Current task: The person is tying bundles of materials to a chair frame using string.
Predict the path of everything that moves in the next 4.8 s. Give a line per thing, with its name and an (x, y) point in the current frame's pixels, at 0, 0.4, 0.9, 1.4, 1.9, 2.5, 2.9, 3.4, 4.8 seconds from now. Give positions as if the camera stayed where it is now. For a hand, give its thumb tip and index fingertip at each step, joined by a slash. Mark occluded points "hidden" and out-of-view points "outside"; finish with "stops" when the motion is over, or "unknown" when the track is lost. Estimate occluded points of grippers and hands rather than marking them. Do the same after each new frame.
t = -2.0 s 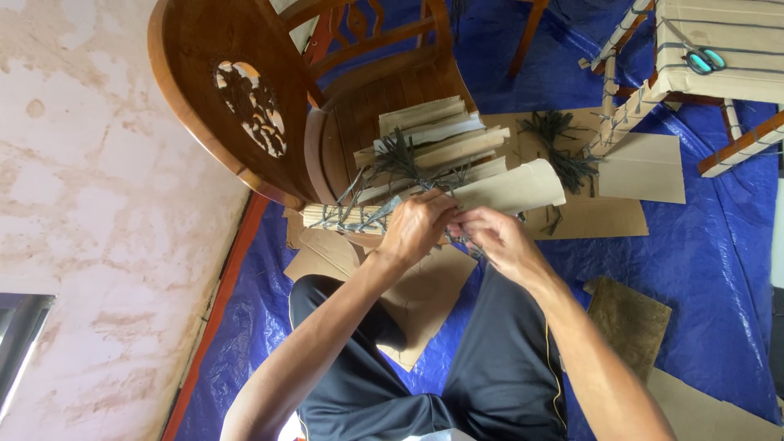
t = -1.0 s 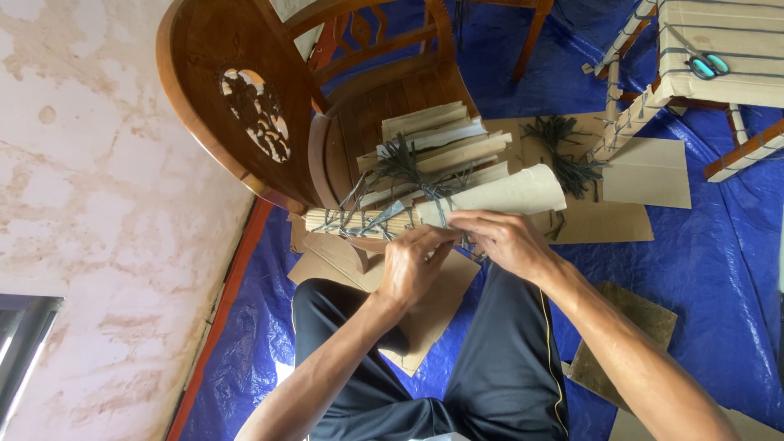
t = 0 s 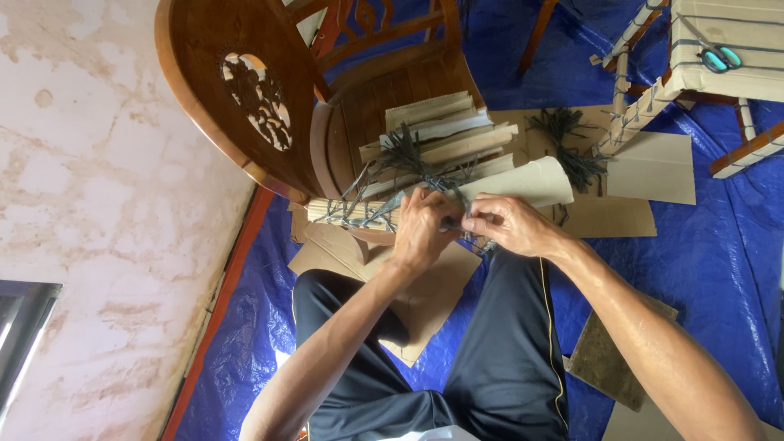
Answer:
left hand: (458, 233)/(459, 212) (458, 229)/(460, 217) (456, 234)/(453, 220) (453, 221)/(461, 215) (462, 256)/(454, 254) (463, 254)/(459, 255) (464, 216)/(453, 220) (461, 194)/(459, 191) (464, 225)/(469, 211)
right hand: (467, 224)/(472, 229) (468, 232)/(476, 237) (478, 222)/(478, 216) (473, 225)/(472, 220) (474, 204)/(477, 202) (488, 205)/(493, 196) (463, 230)/(465, 224) (463, 233)/(465, 225) (469, 222)/(468, 212)

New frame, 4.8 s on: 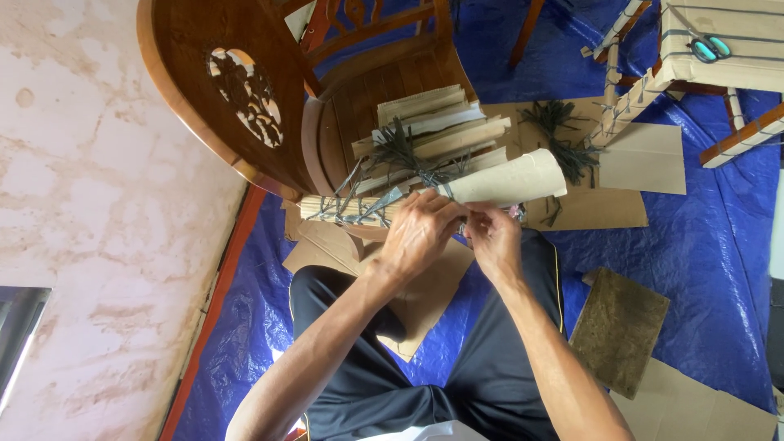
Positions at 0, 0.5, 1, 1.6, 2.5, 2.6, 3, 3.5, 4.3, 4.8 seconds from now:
left hand: (461, 222)/(465, 208) (458, 192)/(461, 192) (460, 212)/(469, 202) (463, 214)/(463, 196) (459, 206)/(469, 206) (460, 210)/(470, 208) (458, 212)/(465, 204) (451, 198)/(456, 197) (453, 193)/(456, 183) (382, 153)/(388, 159)
right hand: (465, 218)/(464, 208) (463, 217)/(458, 214) (461, 224)/(462, 218) (456, 214)/(472, 209) (465, 213)/(474, 212) (464, 214)/(473, 211) (464, 215)/(472, 214) (460, 226)/(467, 226) (474, 232)/(478, 219) (427, 176)/(443, 178)

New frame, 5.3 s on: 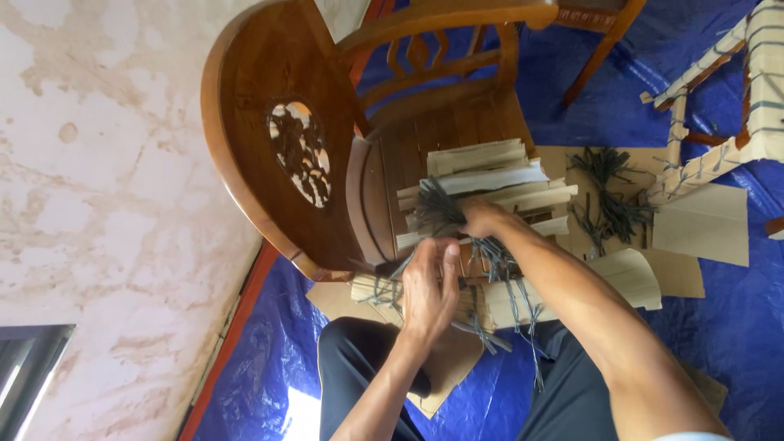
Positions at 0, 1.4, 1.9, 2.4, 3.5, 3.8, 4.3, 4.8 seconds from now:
bundle of grey raffia strings: (451, 218) (484, 216) stops
left hand: (454, 244)/(451, 247) (460, 224)/(450, 205) (452, 221)/(450, 210) (446, 220)/(445, 204) (445, 223)/(444, 207) (444, 223)/(436, 217) (443, 223)/(444, 213) (442, 223)/(447, 216)
right hand: (458, 232)/(465, 213) (504, 235)/(506, 228) stops

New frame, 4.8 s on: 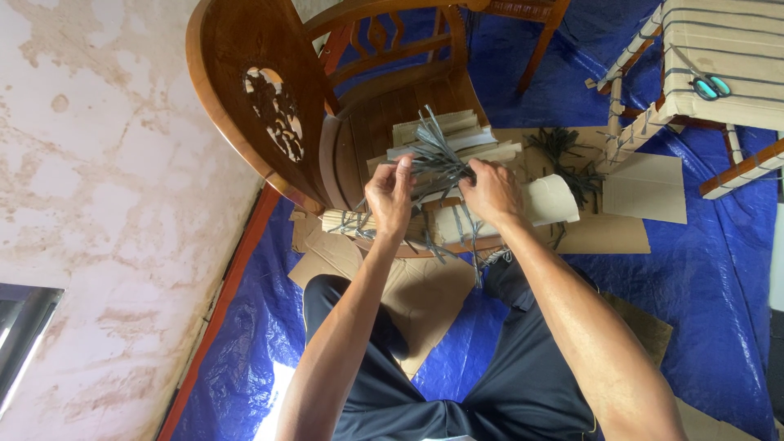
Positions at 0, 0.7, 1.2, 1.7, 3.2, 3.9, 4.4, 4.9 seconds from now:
bundle of grey raffia strings: (443, 162) (446, 152) (449, 153) (476, 173) stops
grey raffia string: hidden (409, 134) (362, 56) (463, 131) (486, 207) (498, 219) (529, 233) (523, 235)
left hand: (407, 161)/(412, 158) (390, 115)/(404, 119) (310, 63)/(319, 37) (476, 131)/(488, 132) (482, 187)/(480, 190) (503, 193)/(500, 186) (522, 199)/(518, 194) (509, 215)/(511, 209)
right hand: (467, 181)/(468, 172) (464, 176)/(468, 179) (466, 173)/(470, 167) (510, 166)/(487, 141) (488, 235)/(491, 237) (504, 256)/(500, 237) (524, 242)/(518, 230) (525, 239)/(519, 230)

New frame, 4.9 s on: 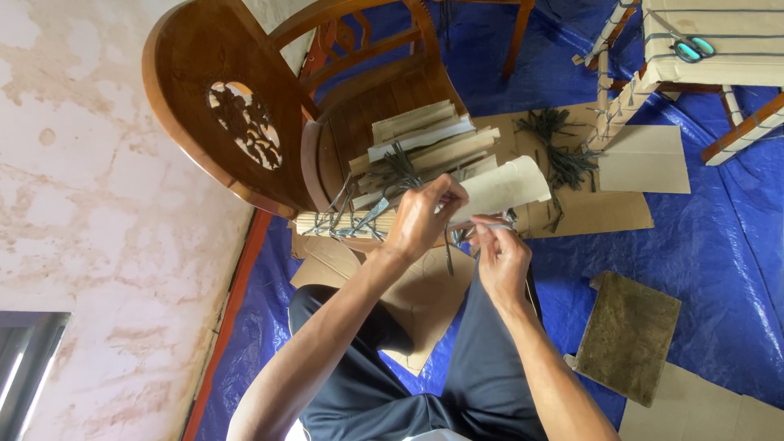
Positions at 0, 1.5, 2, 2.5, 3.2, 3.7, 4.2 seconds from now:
grey raffia string: (475, 220) (467, 221) (472, 218) (462, 214) (471, 214) (470, 210) (464, 208)
left hand: (459, 202)/(460, 196) (465, 207)/(452, 212) (462, 205)/(463, 203) (453, 177)/(452, 175) (454, 204)/(452, 200) (464, 204)/(463, 196) (466, 209)/(472, 199)
right hand: (480, 225)/(474, 217) (466, 219)/(474, 215) (467, 219)/(476, 219) (467, 233)/(468, 234) (476, 208)/(478, 209) (468, 208)/(466, 202) (462, 216)/(461, 212)

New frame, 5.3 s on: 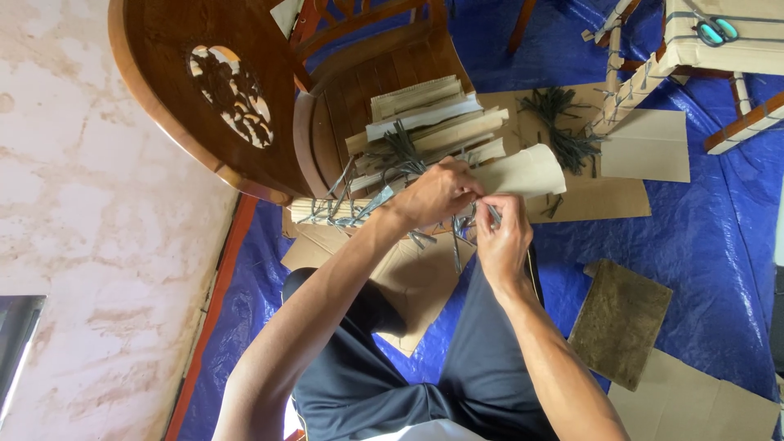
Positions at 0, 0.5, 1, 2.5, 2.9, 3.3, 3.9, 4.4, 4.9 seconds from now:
bundle of grey raffia strings: (404, 152) (404, 152) (404, 152) (413, 162) (408, 164) (410, 166) (459, 127) (463, 124) (445, 130)
left hand: (473, 198)/(479, 196) (467, 194)/(472, 192) (465, 192)/(469, 188) (411, 133)/(419, 119) (386, 139)/(390, 118) (408, 132)/(398, 128) (458, 106)/(460, 100) (446, 102)/(447, 101) (398, 59)/(405, 61)
right hand: (481, 202)/(489, 199) (479, 203)/(487, 202) (476, 222)/(483, 222) (479, 124)/(477, 129) (468, 132)/(471, 141) (465, 135)/(470, 146) (447, 160)/(470, 164) (452, 153)/(465, 159) (457, 156)/(469, 169)

